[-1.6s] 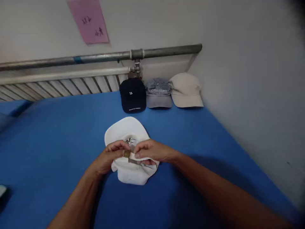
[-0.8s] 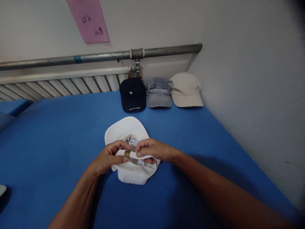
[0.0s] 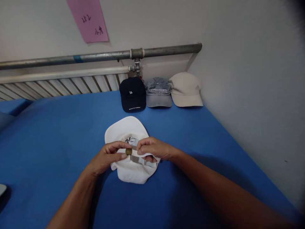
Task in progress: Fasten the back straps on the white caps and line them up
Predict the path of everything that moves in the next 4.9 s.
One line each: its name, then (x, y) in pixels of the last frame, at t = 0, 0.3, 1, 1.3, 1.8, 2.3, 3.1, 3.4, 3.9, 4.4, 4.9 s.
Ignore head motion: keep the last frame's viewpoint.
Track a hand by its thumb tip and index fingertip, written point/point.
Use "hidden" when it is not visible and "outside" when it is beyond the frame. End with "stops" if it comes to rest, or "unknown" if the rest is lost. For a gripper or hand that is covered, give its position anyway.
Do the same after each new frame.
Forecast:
left hand: (127, 156)/(130, 147) (128, 154)/(132, 146) (128, 151)/(134, 146) (128, 154)/(132, 144) (129, 154)/(131, 148) (127, 155)/(129, 147) (127, 161)/(130, 152) (126, 160)/(128, 152) (128, 165)/(129, 157) (124, 161)/(128, 156) (125, 163)/(126, 157)
right hand: (138, 153)/(139, 153) (138, 153)/(139, 153) (137, 154)/(138, 154) (136, 153)/(137, 153) (134, 152)/(135, 153) (134, 159)/(133, 150) (133, 159)/(134, 151) (134, 162)/(133, 153) (133, 160)/(130, 155) (128, 161)/(132, 162) (128, 165)/(131, 164)

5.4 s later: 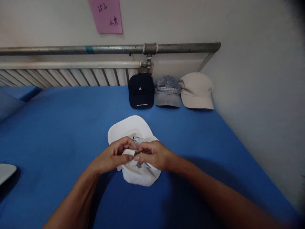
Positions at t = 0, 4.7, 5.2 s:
white cap with black CK logo: (134, 151) (114, 168) (117, 163)
right hand: (134, 158)/(140, 159) (139, 151)/(139, 152) (141, 147)/(142, 148)

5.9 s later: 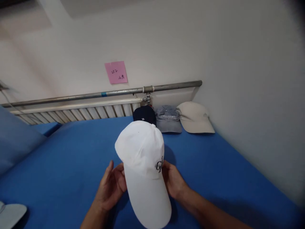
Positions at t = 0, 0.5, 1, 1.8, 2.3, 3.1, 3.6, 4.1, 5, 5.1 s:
white cap with black CK logo: (144, 169) (143, 166) (112, 138) (120, 122) stops
pale bluish-white cap with brass buckle: (10, 215) (10, 215) (10, 215) (10, 215) (10, 215) (10, 215) (10, 215) (10, 215) (150, 189) (154, 198)
left hand: (115, 162)/(130, 165) (140, 203)/(147, 195) (101, 159)/(101, 152) (113, 132)/(112, 127) (117, 132)/(112, 131) (122, 133)/(116, 131) (109, 156)/(108, 150) outside/(16, 224) (100, 172)/(99, 166) (103, 165)/(100, 159)
right hand: (157, 162)/(155, 162) (160, 157)/(160, 159) (156, 159)/(154, 158) (155, 164)/(153, 164) (153, 170)/(150, 168) (150, 174)/(147, 171) (147, 173)/(144, 172) (146, 179)/(144, 177) unknown

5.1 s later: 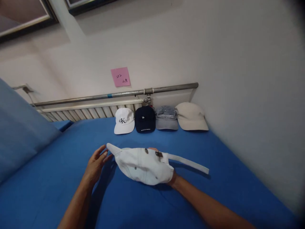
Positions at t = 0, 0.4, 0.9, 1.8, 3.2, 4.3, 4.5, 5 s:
pale bluish-white cap with brass buckle: (142, 165) (135, 174) (132, 166) (135, 170) (139, 171) stops
left hand: (108, 152)/(105, 147) (148, 193)/(150, 178) (119, 168)/(117, 167) (125, 170)/(127, 169) (128, 163)/(128, 162) (128, 162)/(130, 164) (129, 164)/(130, 166) (129, 165)/(129, 165)
right hand: (152, 156)/(146, 153) (149, 160)/(147, 155) (152, 164)/(152, 163) (146, 188)/(140, 188) (134, 166)/(134, 171) (133, 169)/(135, 173) stops

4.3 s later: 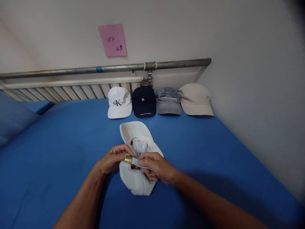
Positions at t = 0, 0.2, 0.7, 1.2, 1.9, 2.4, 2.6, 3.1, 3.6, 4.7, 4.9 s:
left hand: (130, 154)/(132, 156) (131, 156)/(132, 157) (131, 157)/(132, 156) (130, 159)/(132, 156) (131, 157)/(133, 155) (132, 156)/(133, 156) (132, 156)/(132, 155) (128, 168)/(131, 154) (130, 163)/(130, 153) (133, 159)/(133, 154) (135, 161)/(135, 157)
right hand: (137, 162)/(139, 165) (138, 162)/(139, 166) (137, 163)/(139, 167) (137, 161)/(140, 166) (137, 160)/(140, 165) (137, 162)/(140, 166) (137, 162)/(140, 166) (136, 162)/(138, 167) (136, 167)/(138, 173) (139, 161)/(140, 166) (140, 159)/(140, 164)

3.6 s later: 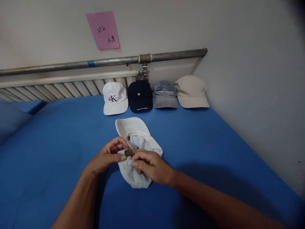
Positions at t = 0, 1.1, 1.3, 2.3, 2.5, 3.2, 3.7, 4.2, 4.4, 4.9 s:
left hand: (126, 157)/(126, 148) (130, 153)/(130, 148) (131, 155)/(132, 152) (129, 152)/(129, 146) (128, 153)/(129, 147) (129, 153)/(131, 147) (130, 153)/(131, 147) (131, 155)/(132, 148) (131, 154)/(133, 148) (129, 152)/(134, 148)
right hand: (133, 161)/(134, 166) (136, 155)/(137, 160) (136, 153)/(136, 157) (138, 151)/(139, 156) (138, 150)/(140, 155) (137, 153)/(139, 157) stops

